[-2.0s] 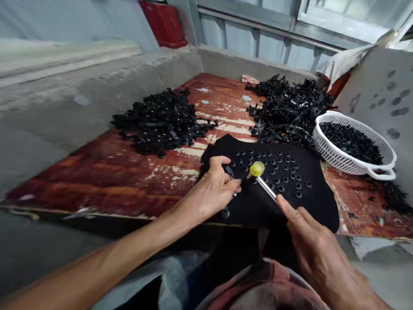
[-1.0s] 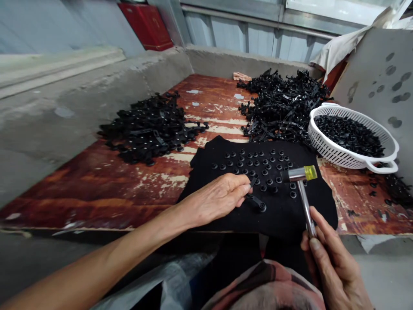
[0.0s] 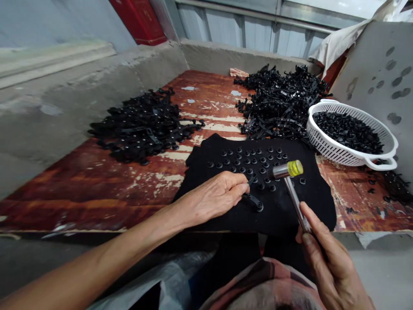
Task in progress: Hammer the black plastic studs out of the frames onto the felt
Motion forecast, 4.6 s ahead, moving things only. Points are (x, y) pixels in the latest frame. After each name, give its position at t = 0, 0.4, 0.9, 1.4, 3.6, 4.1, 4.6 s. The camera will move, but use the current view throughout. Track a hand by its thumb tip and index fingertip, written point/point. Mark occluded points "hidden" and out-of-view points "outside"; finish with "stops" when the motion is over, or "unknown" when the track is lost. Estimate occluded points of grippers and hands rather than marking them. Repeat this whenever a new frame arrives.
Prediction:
small mallet with yellow tip: (296, 203) (279, 184) (286, 179) (291, 189) hidden hidden (314, 180)
black plastic stud frame: hidden hidden hidden hidden hidden (249, 124) (249, 147)
left hand: (248, 187)/(240, 201) (249, 187)/(239, 199) (249, 186)/(238, 200) (248, 187)/(237, 200) (169, 98)/(166, 95) (247, 137)/(242, 129) (249, 161)/(240, 162)
right hand: (305, 243)/(304, 210) (306, 231)/(286, 193) (305, 231)/(293, 191) (305, 232)/(301, 197) unknown

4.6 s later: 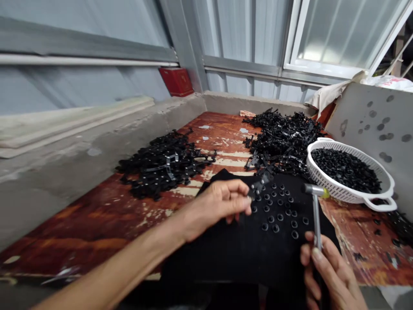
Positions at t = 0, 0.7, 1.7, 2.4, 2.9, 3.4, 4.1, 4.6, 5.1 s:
small mallet with yellow tip: (317, 222) (287, 225) (279, 236) (277, 235) (276, 235) (274, 235) (225, 207) (237, 195) (249, 207)
black plastic stud frame: (256, 189) (262, 280) (198, 210) (200, 211) (201, 212) (202, 211) (200, 216) stops
left hand: (256, 204)/(247, 203) (257, 281)/(260, 296) (209, 204)/(198, 215) (211, 202)/(200, 216) (213, 204)/(199, 216) (211, 204)/(199, 216) (209, 204)/(202, 219) stops
right hand: (310, 242)/(304, 234) (267, 257)/(271, 255) (266, 266)/(263, 252) (262, 265)/(262, 253) (262, 265)/(262, 253) (259, 266)/(260, 255) (251, 248)/(229, 210) (252, 244)/(234, 205) (256, 242)/(252, 211)

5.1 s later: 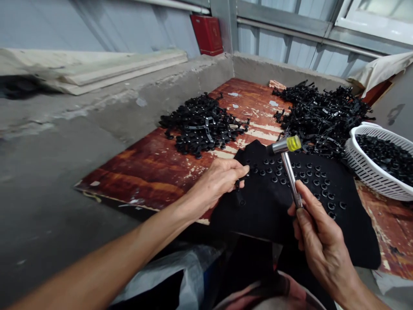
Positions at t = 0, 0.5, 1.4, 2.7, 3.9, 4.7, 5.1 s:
left hand: (250, 169)/(241, 182) (247, 168)/(240, 182) (249, 167)/(241, 183) (250, 166)/(239, 174) (249, 168)/(240, 176) (249, 168)/(237, 176) (250, 166)/(238, 173)

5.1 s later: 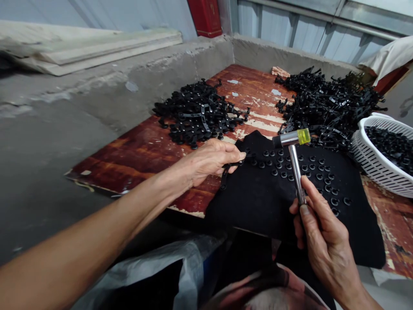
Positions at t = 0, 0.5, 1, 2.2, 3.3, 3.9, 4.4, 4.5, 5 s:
small mallet with yellow tip: (297, 174) (297, 174) (288, 175) (276, 165) (274, 165) (289, 162) (296, 184) (301, 187) (299, 188)
black plastic stud frame: (236, 164) (236, 165) (237, 164) (237, 168) (236, 170) (237, 169) (223, 173) (224, 175) (227, 177)
left hand: (248, 158)/(236, 165) (248, 159)/(236, 167) (248, 158)/(235, 168) (247, 161)/(236, 172) (247, 161)/(239, 171) (249, 163)/(238, 172) (241, 165)/(234, 177) (243, 169)/(234, 180) (245, 174)/(234, 185)
right hand: (300, 211)/(304, 178) (302, 211)/(305, 179) (296, 209)/(290, 177) (301, 207)/(283, 173) (300, 206)/(283, 171) (302, 209)/(283, 170) (302, 211)/(294, 190) (302, 213)/(292, 196) (300, 215)/(292, 207)

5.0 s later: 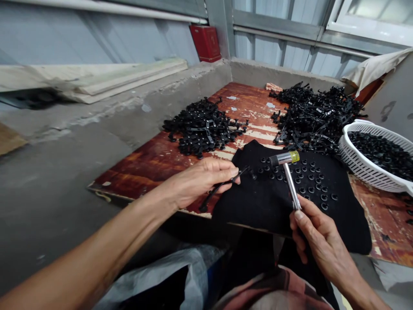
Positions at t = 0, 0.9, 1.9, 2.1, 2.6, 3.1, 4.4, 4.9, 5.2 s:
small mallet with yellow tip: (292, 187) (278, 169) (302, 183) (303, 184) (302, 184) (302, 184) (300, 184) (300, 184) (293, 184)
black plastic stud frame: (230, 180) (253, 197) (248, 171) stops
left hand: (245, 176)/(236, 187) (264, 187)/(251, 186) (255, 167)/(245, 168) stops
right hand: (293, 209)/(286, 204) (271, 193)/(275, 193) (294, 202)/(295, 202) (295, 202)/(295, 203) (295, 204)/(294, 204) (295, 205)/(294, 205) (294, 205)/(294, 204) (294, 204)/(294, 204) (293, 206)/(287, 201)

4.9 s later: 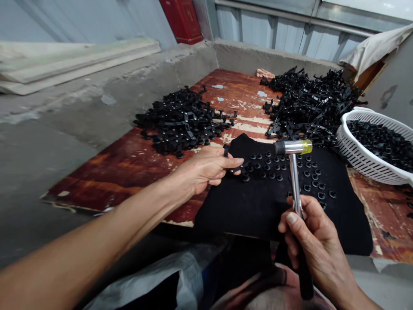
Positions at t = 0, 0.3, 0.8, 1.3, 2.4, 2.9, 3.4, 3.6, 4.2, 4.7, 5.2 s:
small mallet with yellow tip: (295, 184) (287, 184) (266, 172) (276, 163) (314, 201) (314, 203) (312, 203) (312, 204) (291, 173) (284, 177) (280, 181)
black plastic stud frame: (237, 169) (236, 168) (236, 168) (236, 168) (248, 191) (254, 190) (254, 191) (254, 191) (253, 192) stops
right hand: (287, 209)/(288, 206) (287, 210)/(280, 203) (295, 216)/(272, 179) (299, 212)/(279, 173) (323, 238)/(320, 206) (324, 240)/(320, 208) (322, 241)/(317, 209) (320, 243)/(317, 210) (316, 224)/(300, 182) (316, 226)/(294, 184) (315, 232)/(293, 189)

